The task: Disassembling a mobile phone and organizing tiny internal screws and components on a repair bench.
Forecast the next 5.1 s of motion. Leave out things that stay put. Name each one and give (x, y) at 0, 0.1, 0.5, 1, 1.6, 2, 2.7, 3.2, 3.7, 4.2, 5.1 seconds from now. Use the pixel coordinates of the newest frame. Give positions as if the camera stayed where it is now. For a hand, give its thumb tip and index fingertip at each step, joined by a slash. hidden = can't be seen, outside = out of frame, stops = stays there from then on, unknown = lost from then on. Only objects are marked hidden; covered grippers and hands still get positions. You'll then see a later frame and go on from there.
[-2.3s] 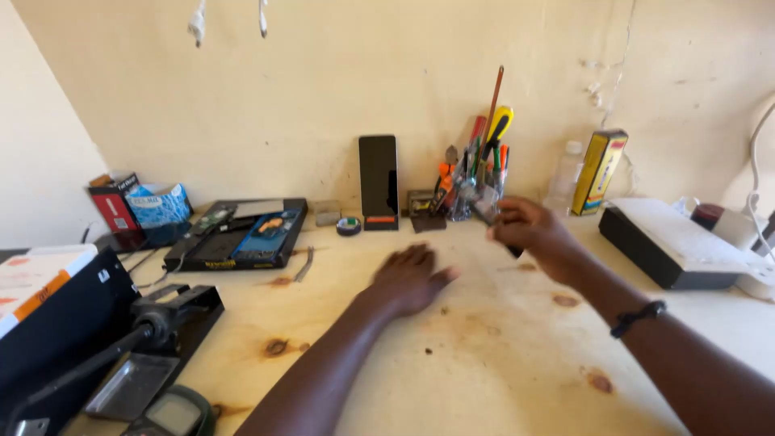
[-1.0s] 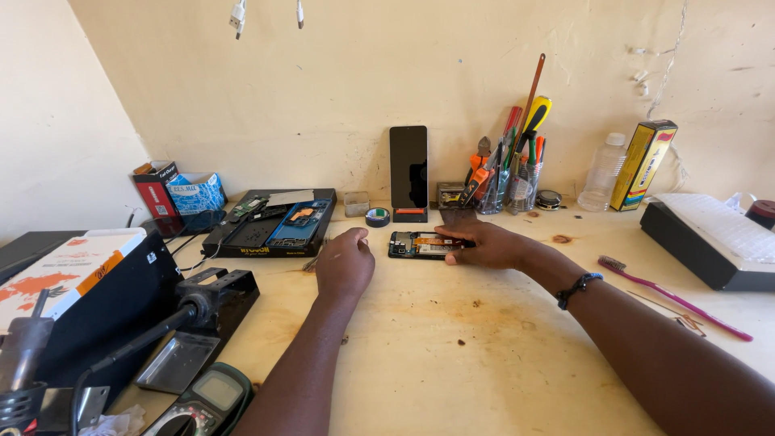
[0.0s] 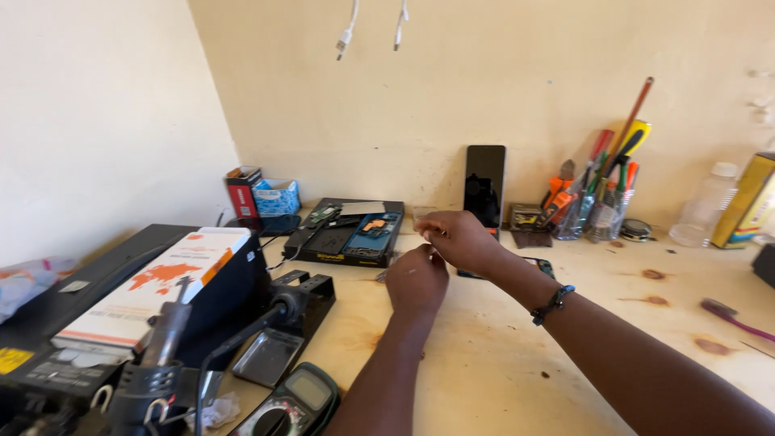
small clear plastic case with yellow contents: (527, 217) (527, 217) (523, 220) (519, 225) (514, 230) (521, 207) (465, 228) (473, 237) (516, 248) stops
left hand: (435, 258)/(436, 261) (434, 256)/(435, 256) (439, 256)/(440, 255) (438, 257)/(439, 256) (438, 256)/(440, 255) (442, 257)/(443, 256) (470, 245)/(465, 228) (484, 252)/(473, 233) (430, 228)/(445, 234) stops
right hand: (428, 233)/(416, 227) (460, 225)/(447, 217) (517, 223)/(518, 216) (514, 219)/(515, 209) (524, 230)/(517, 221) (532, 221)/(517, 195) (471, 247)/(468, 218) (481, 265)/(465, 228) (508, 269)/(506, 233) (505, 273)/(504, 237) (503, 275)/(501, 233)

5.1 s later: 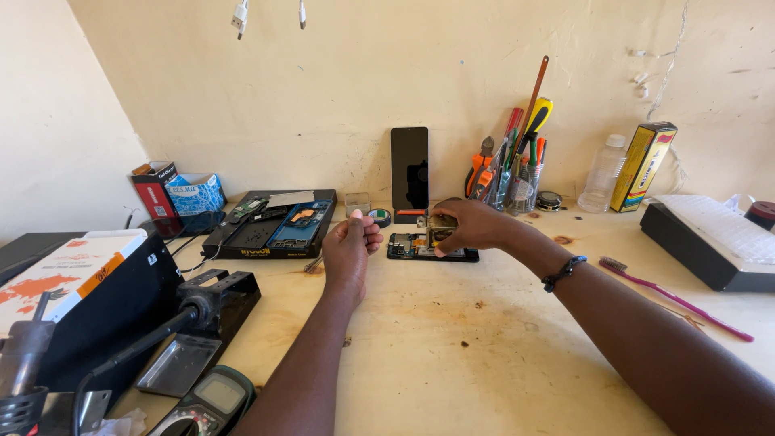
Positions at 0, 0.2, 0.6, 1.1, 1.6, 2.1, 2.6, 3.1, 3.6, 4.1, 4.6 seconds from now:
white foam sheet: (721, 228) (721, 228) (721, 228) (721, 228) (693, 210) (606, 222) (628, 239) stops
small copper-colored parts: (697, 324) (697, 324) (697, 324) (697, 324) (697, 324) (697, 324) (697, 324) (701, 326) (636, 293) (522, 267) (519, 271)
black box lid: (702, 252) (702, 252) (702, 252) (702, 252) (702, 252) (702, 252) (702, 252) (702, 252) (702, 252) (702, 252) (723, 243)
left hand: (358, 216)/(374, 220) (356, 216)/(374, 220) (349, 213)/(369, 218) (433, 229)/(437, 247) (514, 260)/(514, 279) (519, 269)/(519, 282) (516, 269)/(515, 281) (516, 269)/(515, 282) (525, 280)/(519, 291) (460, 245)/(462, 255) (462, 249)/(462, 256)
right hand: (431, 254)/(429, 213) (435, 254)/(433, 212) (448, 206)/(456, 187) (608, 219)/(612, 208) (694, 236)/(708, 206) (627, 249)/(625, 243) (664, 287)/(656, 276) (682, 320)/(677, 307) (637, 283)/(621, 281) (520, 256)/(519, 251) (680, 241)/(722, 217)

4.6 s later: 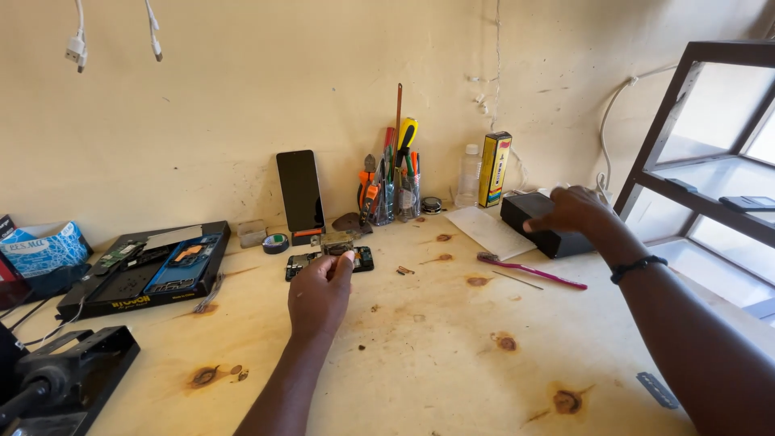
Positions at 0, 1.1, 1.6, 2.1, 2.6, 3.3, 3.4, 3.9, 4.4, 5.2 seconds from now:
black box lid: (549, 223) (542, 219) (543, 222) (541, 219) (543, 213) (406, 321) (413, 323) stops
black box of small metal parts: (549, 235) (541, 232) (542, 236) (540, 233) (544, 225) (418, 339) (426, 340) (430, 337) hidden hidden
blue phone back housing with orange patch: (183, 264) (183, 264) (183, 264) (183, 264) (183, 264) (183, 264) (183, 264) (181, 262) (213, 283) (289, 337)
left hand: (348, 259)/(351, 266) (350, 257)/(354, 266) (351, 257)/(355, 267) (352, 257)/(356, 266) (354, 255)/(354, 289) (178, 283)/(213, 283) (186, 303)/(196, 291) (156, 285)/(178, 295) (178, 318)/(195, 323) (241, 346)/(229, 357)
right hand: (524, 226)/(549, 203) (535, 224)/(564, 215) (528, 227)/(560, 228) (524, 227)/(546, 227) (542, 204)/(551, 204) (426, 279)/(409, 284) (428, 280)/(429, 304) (422, 282)/(430, 306) (411, 274)/(409, 279) (289, 318)/(277, 320)

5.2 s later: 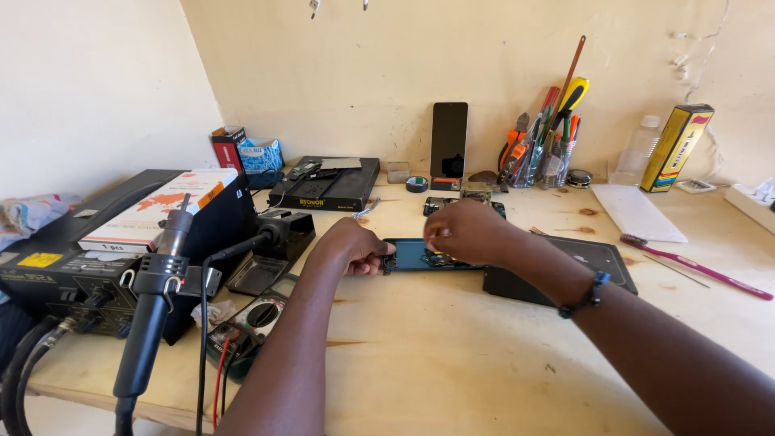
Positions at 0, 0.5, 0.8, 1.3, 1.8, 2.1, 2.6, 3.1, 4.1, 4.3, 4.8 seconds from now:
black box lid: (569, 265) (569, 265) (569, 265) (569, 265) (569, 265) (569, 265) (569, 265) (569, 265) (563, 217) (629, 198) (676, 234)
blue phone back housing with orange patch: (426, 254) (445, 249) stops
left hand: (387, 252)/(377, 258) (370, 202)/(372, 213) (374, 204)/(378, 216) (380, 199)/(382, 216) (473, 210)/(473, 196) (465, 202)/(465, 190) (458, 196)/(459, 191) (455, 198)/(458, 195) (446, 248)/(450, 246) (458, 237)/(457, 240) (482, 245)/(481, 241)
right hand: (431, 238)/(420, 238) (392, 255)/(388, 258) (397, 261)/(399, 261) (397, 236)/(399, 241) (475, 204)/(469, 207) (470, 198)/(463, 202) (473, 201)/(468, 197) (474, 202)/(467, 195) (544, 252)/(525, 182) (611, 223)/(592, 167) (564, 232)/(547, 224)

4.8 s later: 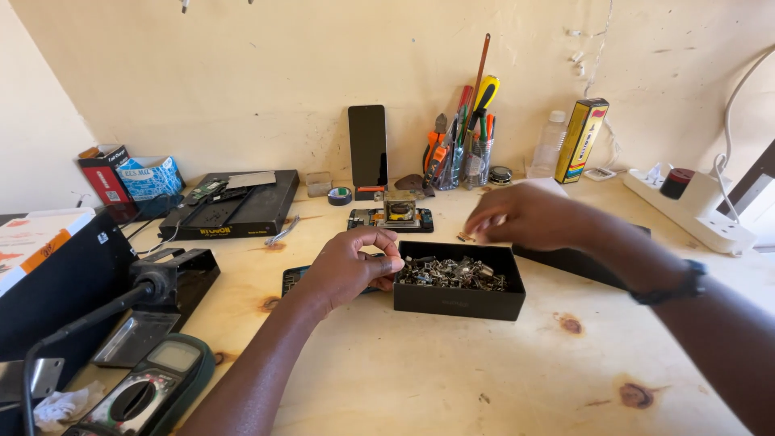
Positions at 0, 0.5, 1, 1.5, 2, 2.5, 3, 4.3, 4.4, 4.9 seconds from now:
black box of small metal parts: (458, 281) (497, 274) (511, 265) stops
small cluster of metal connectors: hidden hidden (438, 236) (407, 266) (403, 279) (402, 260) (406, 259) (407, 255) stops
left hand: (399, 263)/(398, 257) (434, 267)/(435, 260) (396, 300)/(400, 299) (376, 316)/(385, 307) (382, 282)/(389, 282) (388, 269)/(401, 254) (396, 264)/(402, 247) (400, 256)/(403, 238) stops
right hand: (483, 237)/(465, 229) (477, 254)/(475, 253) (447, 237)/(439, 234) (407, 268)/(409, 263) (403, 279)/(403, 270) (415, 265)/(409, 251) (416, 259)/(412, 246) stops

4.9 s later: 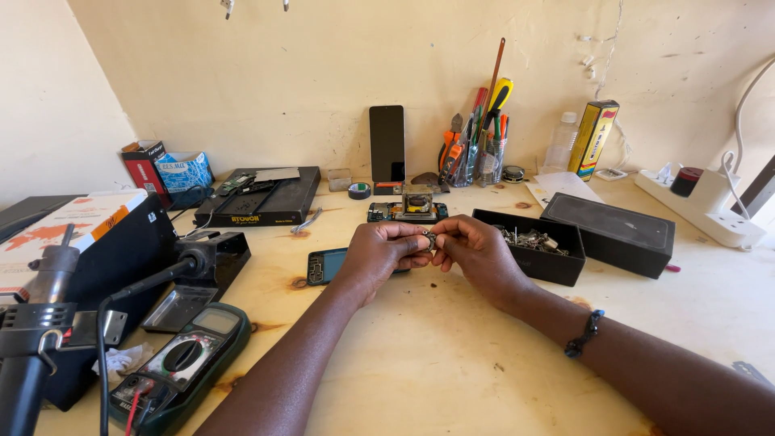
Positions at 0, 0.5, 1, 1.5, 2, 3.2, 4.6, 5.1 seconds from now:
small cluster of metal connectors: (431, 240) (432, 239) (434, 241) (434, 240) (430, 238) (407, 219) (424, 234) (429, 231)
left hand: (426, 242)/(426, 229) (425, 238)/(425, 229) (429, 241)/(428, 232) (429, 243)/(429, 234) (419, 235)/(424, 227) (399, 220)/(403, 211) (424, 242)/(424, 219) (427, 239)/(424, 220)
right hand: (439, 240)/(432, 234) (439, 238)/(435, 233) (440, 236)/(436, 238) (440, 238)/(435, 240) (441, 233)/(432, 234) (429, 259)/(422, 257) (434, 244)/(432, 238) (439, 238)/(436, 230)

